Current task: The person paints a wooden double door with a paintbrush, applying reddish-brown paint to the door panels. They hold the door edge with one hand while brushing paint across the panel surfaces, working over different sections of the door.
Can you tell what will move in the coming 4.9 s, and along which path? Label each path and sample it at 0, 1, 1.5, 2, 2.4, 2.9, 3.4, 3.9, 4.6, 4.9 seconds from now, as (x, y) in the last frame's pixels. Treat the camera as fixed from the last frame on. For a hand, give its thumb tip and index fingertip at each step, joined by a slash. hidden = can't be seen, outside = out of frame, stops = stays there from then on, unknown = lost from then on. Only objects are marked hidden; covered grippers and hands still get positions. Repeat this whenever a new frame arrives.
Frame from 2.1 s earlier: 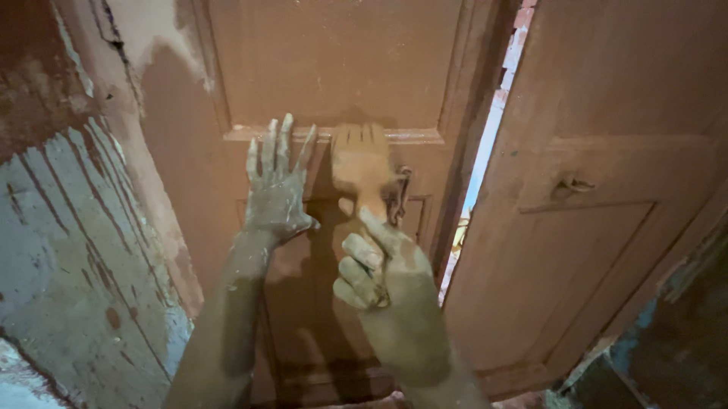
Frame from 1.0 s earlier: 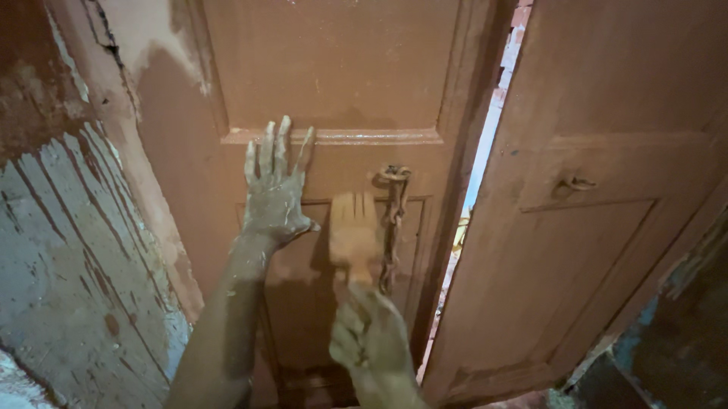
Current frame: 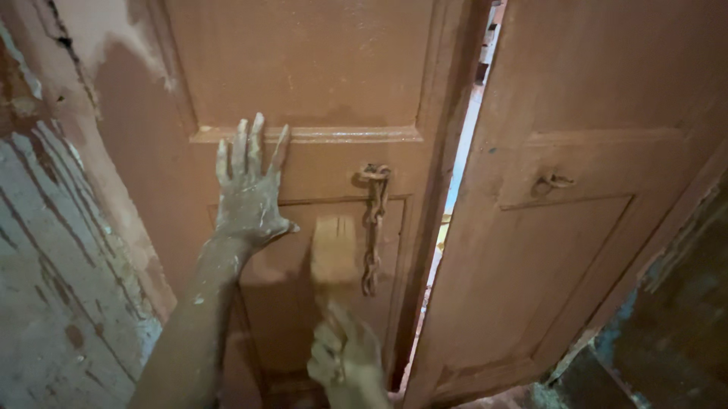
wide paint-covered paintbrush: (334, 270) (331, 203) (313, 211) (346, 186) (337, 198) (334, 186) (329, 292) (335, 160) (327, 234) (326, 169)
left hand: (301, 234)/(283, 128) (292, 216)/(286, 126) (303, 219)/(286, 130) (307, 229)/(290, 129) (299, 223)/(291, 130) stops
right hand: (349, 313)/(332, 306) (333, 251)/(323, 270) (324, 273)/(312, 287) (333, 239)/(353, 205) (328, 259)/(340, 224) (341, 266)/(341, 253) (333, 326)/(331, 341) (348, 212)/(341, 231) (334, 255)/(329, 274) (334, 222)/(335, 243)

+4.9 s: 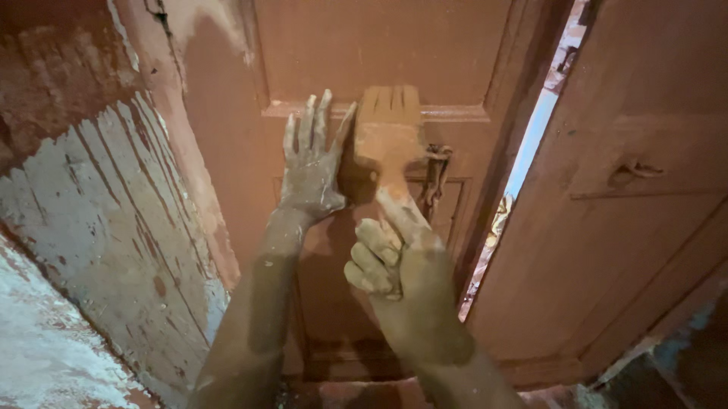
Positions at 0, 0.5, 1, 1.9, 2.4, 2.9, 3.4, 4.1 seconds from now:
wide paint-covered paintbrush: (389, 148) (382, 231) (404, 175) (388, 213) (385, 179) (383, 243) (395, 191) (372, 230)
left hand: (346, 199)/(349, 107) (355, 207)/(353, 106) (349, 204)/(353, 105) (334, 203)/(353, 105) stops
right hand: (393, 201)/(394, 222) (388, 252)/(381, 262) (412, 229)/(386, 224) (397, 247)/(392, 267) (397, 198)/(405, 221) (406, 283)/(392, 284) (391, 250)/(389, 239) (378, 252)/(376, 264)

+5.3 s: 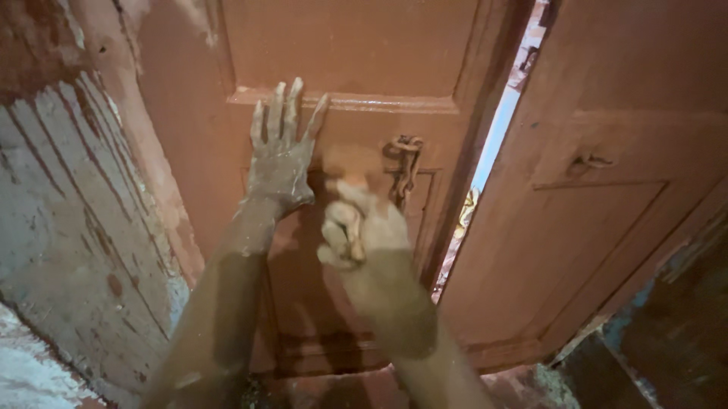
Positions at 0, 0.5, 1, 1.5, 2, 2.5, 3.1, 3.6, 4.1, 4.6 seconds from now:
wide paint-covered paintbrush: (351, 174) (356, 247) (367, 101) (352, 287) (363, 95) (348, 289) (359, 167) (356, 236) (347, 223) (356, 144)
left hand: (296, 183)/(323, 92) (302, 189)/(325, 95) (314, 198)/(324, 98) (300, 190)/(322, 97) (313, 196)/(321, 104) (298, 188)/(321, 99) stops
right hand: (355, 188)/(333, 183) (355, 275)/(349, 274) (379, 140)/(382, 157) (360, 304)/(339, 301) (376, 142)/(370, 169) (348, 307)/(344, 324) (365, 213)/(355, 237) (357, 249)/(360, 265) (361, 267)/(348, 266) (367, 162)/(367, 180)

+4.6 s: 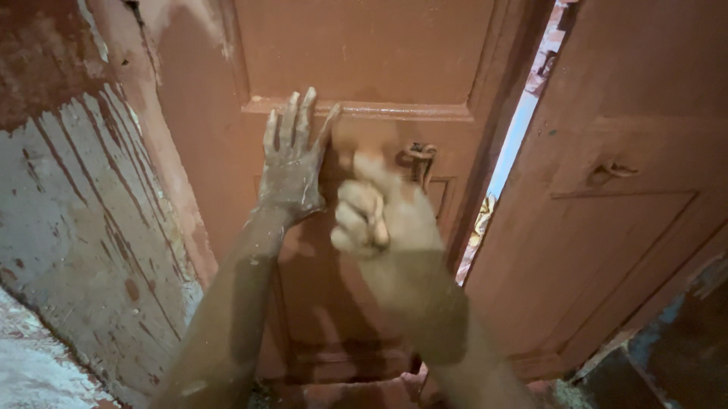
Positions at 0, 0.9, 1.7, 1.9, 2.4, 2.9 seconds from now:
wide paint-covered paintbrush: (369, 152) (407, 201) (379, 155) (373, 174) (375, 195) (376, 207)
right hand: (380, 170)/(379, 188) (396, 244)/(405, 223) (395, 225)/(380, 214) (393, 223)/(378, 233) (395, 212)/(384, 226) (389, 252)/(375, 251)

